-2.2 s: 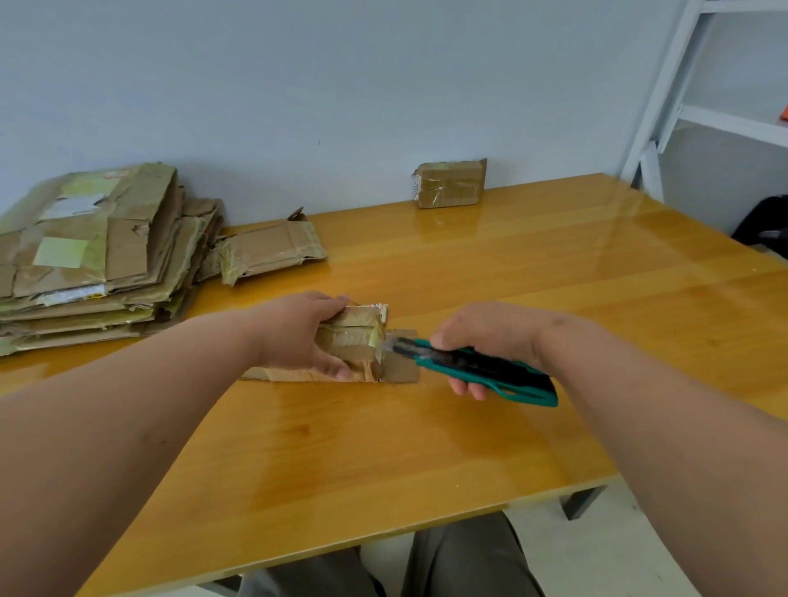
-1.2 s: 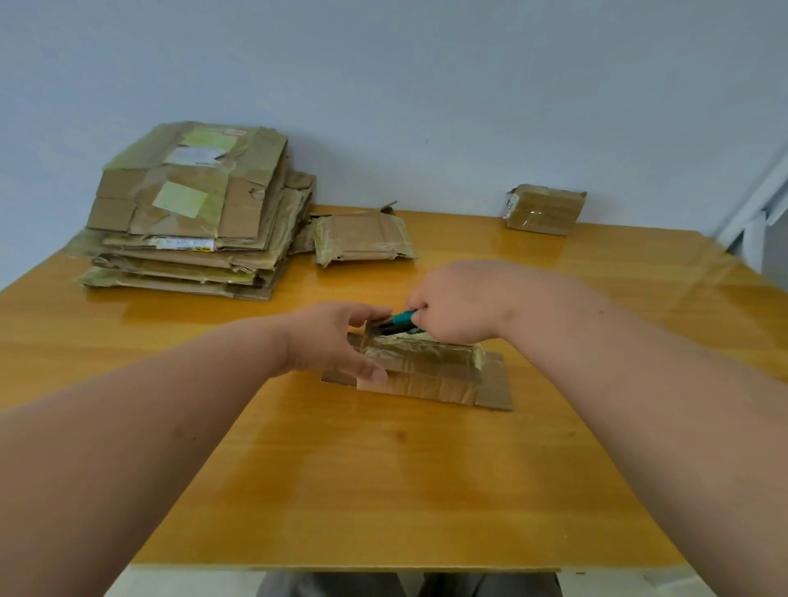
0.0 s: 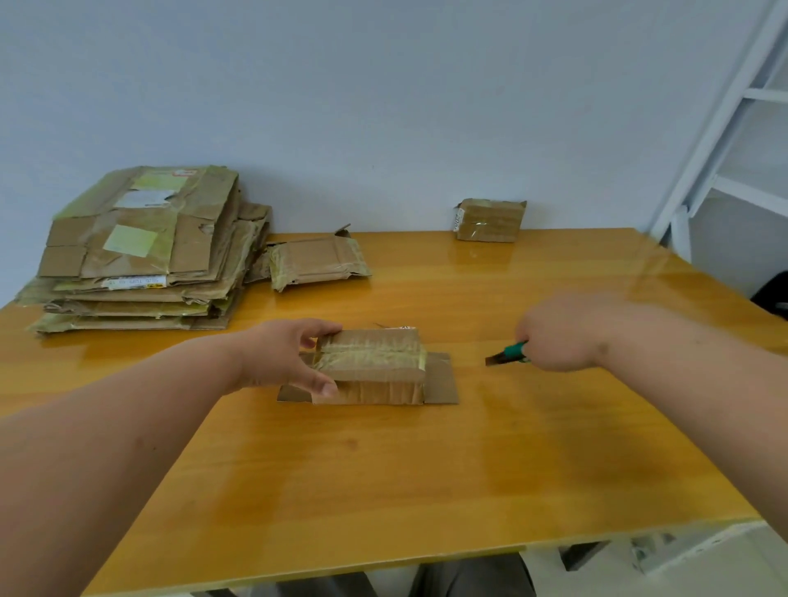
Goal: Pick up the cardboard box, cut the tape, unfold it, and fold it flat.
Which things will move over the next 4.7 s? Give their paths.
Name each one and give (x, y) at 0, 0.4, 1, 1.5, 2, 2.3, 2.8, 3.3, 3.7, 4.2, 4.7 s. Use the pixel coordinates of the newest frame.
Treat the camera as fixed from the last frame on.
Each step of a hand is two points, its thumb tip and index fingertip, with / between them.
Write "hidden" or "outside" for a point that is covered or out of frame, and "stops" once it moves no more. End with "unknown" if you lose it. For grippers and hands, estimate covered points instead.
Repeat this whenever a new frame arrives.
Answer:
small cardboard box with barcode label: (368, 366) (370, 369) (370, 372) (374, 368) (380, 357) (374, 372) (390, 369) (379, 361) stops
green and black utility knife: (520, 351) (410, 338) (373, 344) (441, 342) (507, 342) (454, 358) (468, 356) (493, 387) (487, 388) (491, 414) (500, 342)
left hand: (338, 394)/(346, 326) (340, 391)/(364, 328) (340, 392)/(339, 352) (339, 399)/(355, 328) (388, 397)/(344, 338) (352, 391)/(368, 319) (384, 402)/(396, 338) (411, 388)/(410, 323) (411, 384)/(411, 320) (399, 387)/(409, 316) (391, 382)/(412, 323)
right hand: (530, 343)/(537, 363) (416, 330)/(413, 344) (391, 336)/(393, 348) (462, 327)/(471, 343) (493, 325)/(490, 345) (435, 334)/(422, 337) (462, 333)/(449, 330) (481, 351)/(452, 338) (458, 357)/(451, 346) (450, 384)/(437, 365) (504, 350)/(490, 325)

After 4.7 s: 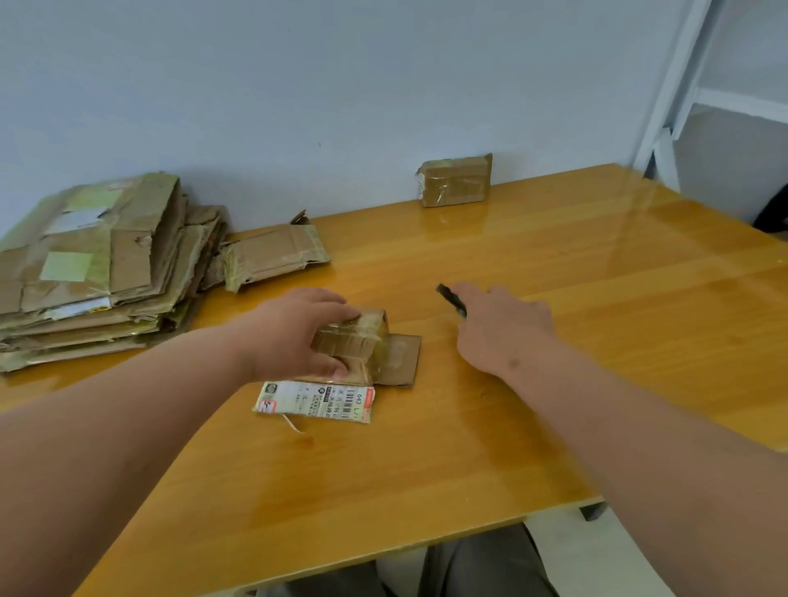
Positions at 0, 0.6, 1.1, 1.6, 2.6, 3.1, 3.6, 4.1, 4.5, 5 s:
small cardboard box with barcode label: (335, 352) (316, 341) (314, 345) (315, 347) (318, 343) (307, 339) (260, 276) (280, 370) (299, 368) (304, 379)
green and black utility knife: (464, 310) (504, 291) stops
left hand: (347, 371)/(364, 306) (319, 350)/(286, 329) (280, 352)/(274, 315) (262, 330)/(247, 328) (297, 339)/(282, 317) (248, 308)/(254, 315) (220, 288)/(224, 249) (250, 338)/(241, 295) (290, 386)/(283, 338) (248, 359)/(263, 285)
right hand: (466, 319)/(452, 294) (325, 337)/(359, 339) (326, 308)/(356, 329) (307, 327)/(351, 326) (305, 318)/(355, 283) (312, 330)/(346, 271) (301, 281)/(270, 270) (289, 368)/(289, 345) (297, 371)/(311, 335) (321, 346)/(331, 340)

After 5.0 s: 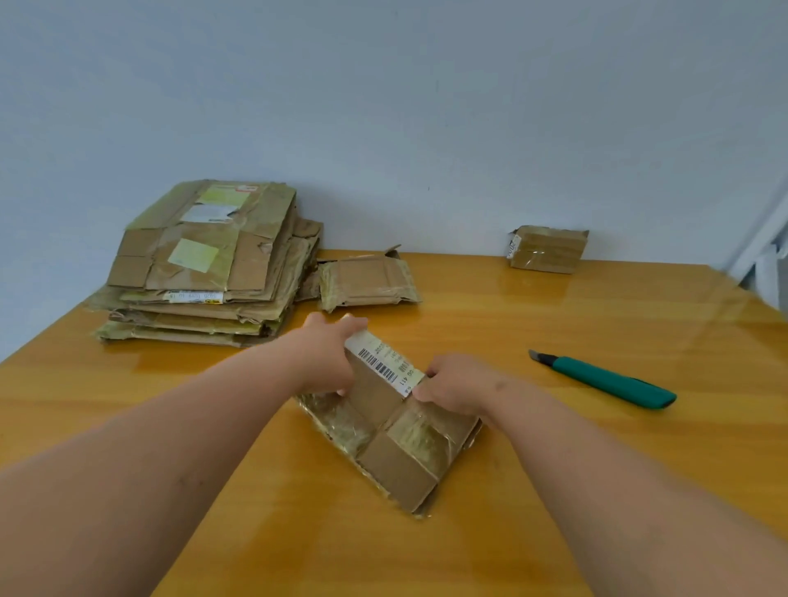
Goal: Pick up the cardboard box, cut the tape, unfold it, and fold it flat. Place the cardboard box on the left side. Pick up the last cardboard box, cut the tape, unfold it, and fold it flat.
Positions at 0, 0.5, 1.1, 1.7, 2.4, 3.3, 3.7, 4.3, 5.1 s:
small cardboard box with barcode label: (385, 418) (356, 250) (364, 278) stops
green and black utility knife: (605, 380) (605, 380) (605, 380) (605, 380) (605, 380) (601, 377) (588, 395) (468, 390) (420, 394)
small taped brown cardboard box: (547, 249) (547, 249) (547, 249) (548, 251) (475, 323) (456, 409) (454, 420) (438, 423) (438, 429)
left hand: (344, 388)/(368, 316) (365, 248)/(360, 217) (407, 259)/(415, 247) (487, 266)/(486, 246) (472, 339)/(469, 292) (462, 442)/(445, 367) (445, 461)/(456, 365) (419, 454)/(411, 364) (420, 453)/(408, 373)
right hand: (418, 392)/(422, 387) (389, 246)/(383, 251) (463, 269)/(453, 256) (542, 256)/(532, 239) (476, 339)/(489, 288) (580, 389)/(572, 368) (588, 401)/(587, 384) (469, 384)/(460, 398) (436, 385)/(444, 399)

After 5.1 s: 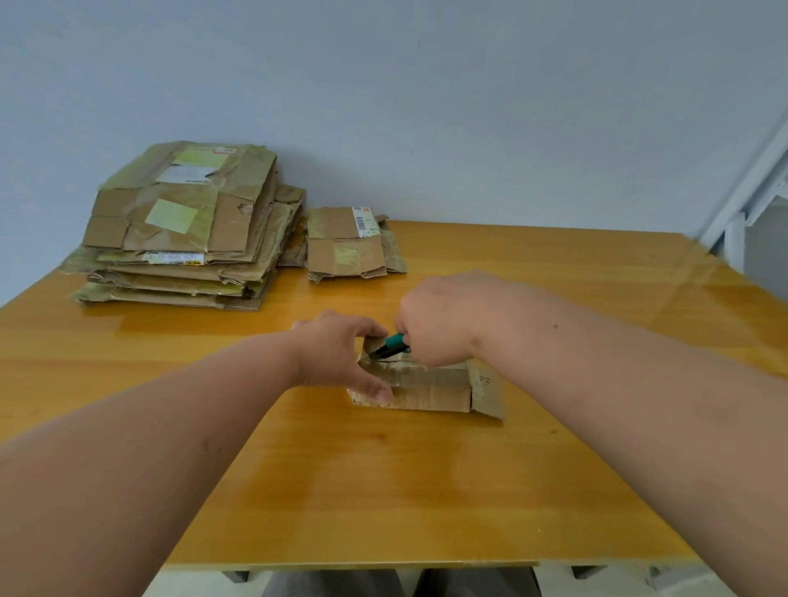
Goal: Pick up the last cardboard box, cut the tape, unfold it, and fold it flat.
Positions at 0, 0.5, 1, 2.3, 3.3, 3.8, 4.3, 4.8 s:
green and black utility knife: (398, 343) (499, 343) (546, 376) (524, 391) (507, 393) (473, 353) (524, 392) (515, 401)
small taped brown cardboard box: (416, 379) (425, 375) (433, 364) (434, 370) (424, 377) (445, 397) (431, 379) (428, 377)
left hand: (398, 399)/(389, 330) (402, 402)/(394, 331) (421, 390)/(442, 313) (453, 400)/(450, 318) (446, 385)/(426, 309) (423, 410)/(442, 333) (424, 415)/(444, 333) (418, 407)/(439, 332)
right hand: (413, 335)/(421, 348) (516, 326)/(535, 342) (534, 344)/(517, 354) (508, 369)/(486, 367) (468, 368)/(476, 347) (447, 336)/(461, 304) (502, 374)/(499, 375) (499, 388)/(497, 396)

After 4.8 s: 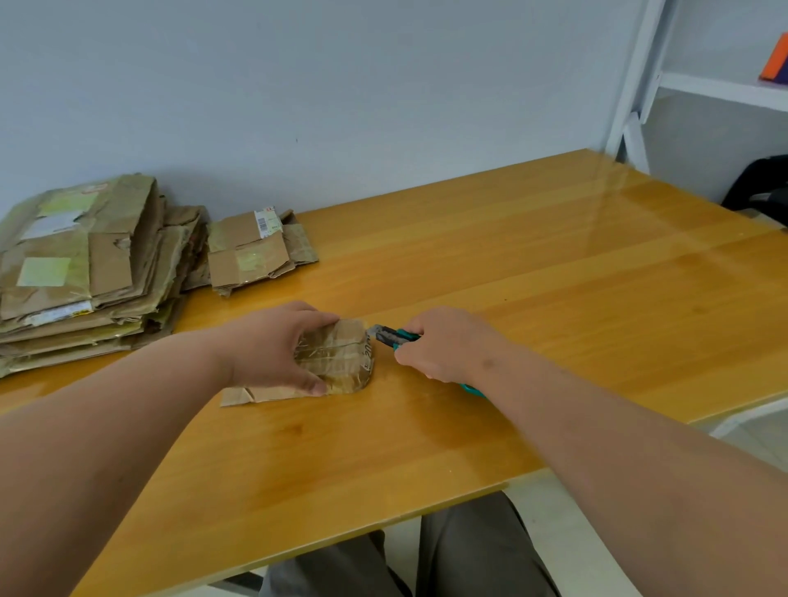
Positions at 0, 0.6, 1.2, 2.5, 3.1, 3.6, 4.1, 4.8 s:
green and black utility knife: (425, 356) (429, 373) (472, 344) (475, 332) stops
small taped brown cardboard box: (318, 359) (316, 361) (317, 358) (302, 353) (309, 338) (309, 339) (288, 305) (299, 365)
left hand: (330, 389)/(343, 311) (328, 393)/(339, 305) (324, 394)/(334, 300) (277, 351)/(277, 341) (285, 344)/(264, 323) (246, 308)/(250, 305) (208, 282)/(227, 277) (269, 338)/(271, 347)
right hand: (404, 349)/(411, 356) (394, 366)/(406, 373) (430, 331)/(431, 336) (311, 323)/(339, 330) (346, 286)/(338, 279) (319, 338)/(349, 291) (344, 307)/(329, 260) (353, 385)/(313, 304)

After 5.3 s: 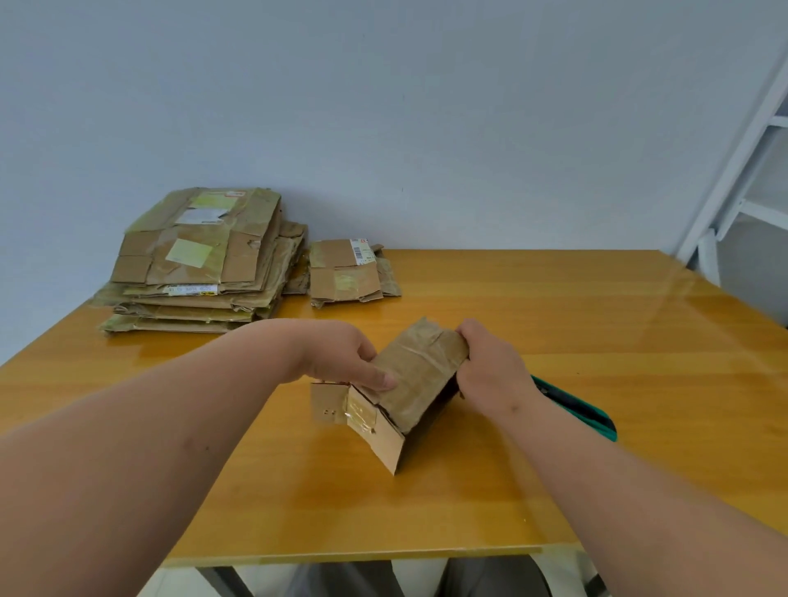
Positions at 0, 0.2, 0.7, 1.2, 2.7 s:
small taped brown cardboard box: (404, 384) (396, 382) (397, 328) (399, 325) (356, 384)
left hand: (401, 379)/(379, 380) (402, 367)/(388, 378) (379, 346)/(382, 345) (396, 364)/(399, 358) (331, 379)/(329, 352)
right hand: (466, 353)/(457, 354) (451, 346)/(442, 347) (432, 312)/(435, 323) (417, 323)/(447, 290) (382, 375)/(377, 366)

